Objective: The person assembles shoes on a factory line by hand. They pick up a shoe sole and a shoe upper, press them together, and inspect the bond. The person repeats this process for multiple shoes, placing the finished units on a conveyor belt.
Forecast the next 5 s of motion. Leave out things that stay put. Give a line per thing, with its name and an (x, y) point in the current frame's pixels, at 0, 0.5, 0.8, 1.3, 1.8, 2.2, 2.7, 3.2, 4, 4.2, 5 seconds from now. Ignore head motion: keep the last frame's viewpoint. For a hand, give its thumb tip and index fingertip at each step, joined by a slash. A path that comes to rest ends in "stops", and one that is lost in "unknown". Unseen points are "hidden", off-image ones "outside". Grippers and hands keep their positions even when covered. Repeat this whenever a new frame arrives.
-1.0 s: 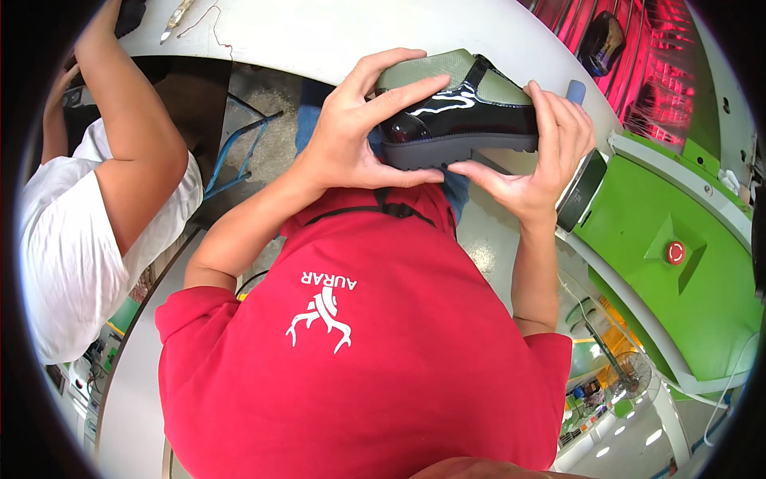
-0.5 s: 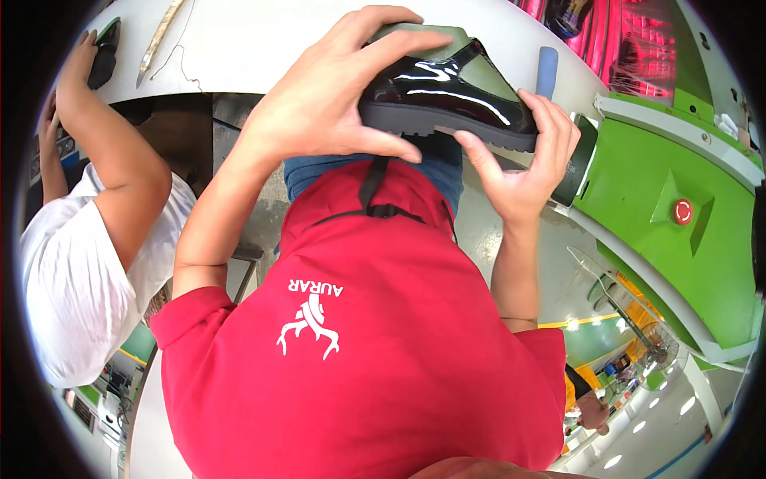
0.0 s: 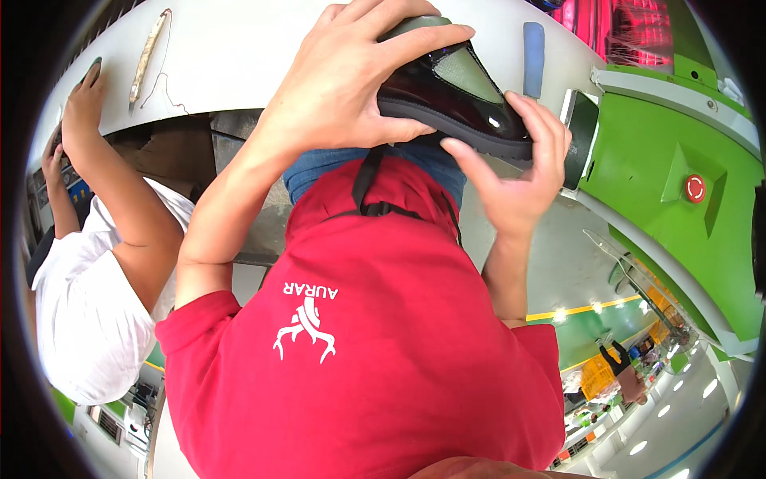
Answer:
black patent T-strap shoe on green last: (449, 93) (483, 111) (501, 117) (413, 35) (429, 51) (428, 52) (434, 45) (431, 52) (424, 25) (414, 27) (393, 5)
left hand: (421, 120)/(475, 25) (437, 122)/(489, 75) (451, 128)/(492, 72) (368, 70)/outside (389, 77)/outside (387, 76)/(363, 1) (388, 62)/outside (357, 58)/(369, 4) (388, 56)/outside (392, 60)/outside outside
right hand: (450, 141)/(512, 94) (454, 146)/(513, 106) (450, 165)/(567, 107) (439, 113)/(543, 34) (427, 111)/(513, 33) (423, 112)/(503, 44) (439, 102)/(499, 44) (433, 110)/(500, 46) (497, 22)/(491, 4) (493, 25)/(490, 5) (381, 113)/(459, 60)

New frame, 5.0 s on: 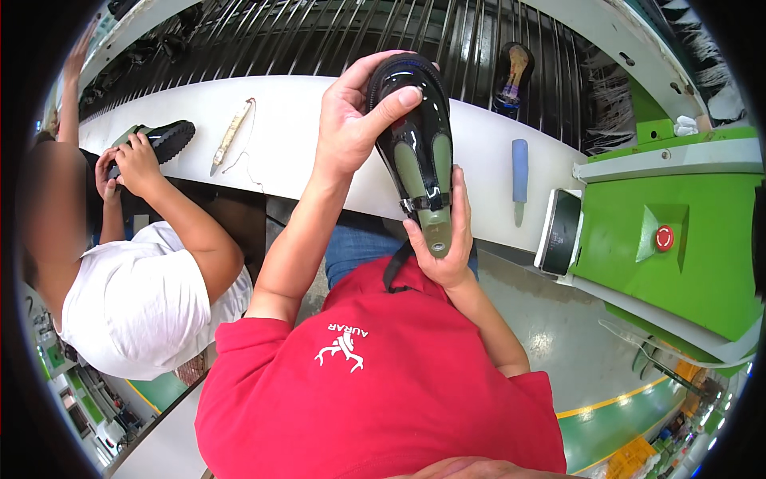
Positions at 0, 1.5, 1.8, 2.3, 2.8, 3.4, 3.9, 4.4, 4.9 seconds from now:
black patent T-strap shoe on green last: (416, 144) hidden hidden outside stops
left hand: (417, 94)/(409, 58) (402, 165)/(401, 151) (407, 169)/(406, 154) (407, 167)/(406, 154) (403, 166)/(401, 153) (433, 171)/(434, 164) (480, 121)/(480, 118) (495, 127)/(492, 124) (492, 122)/(488, 118)

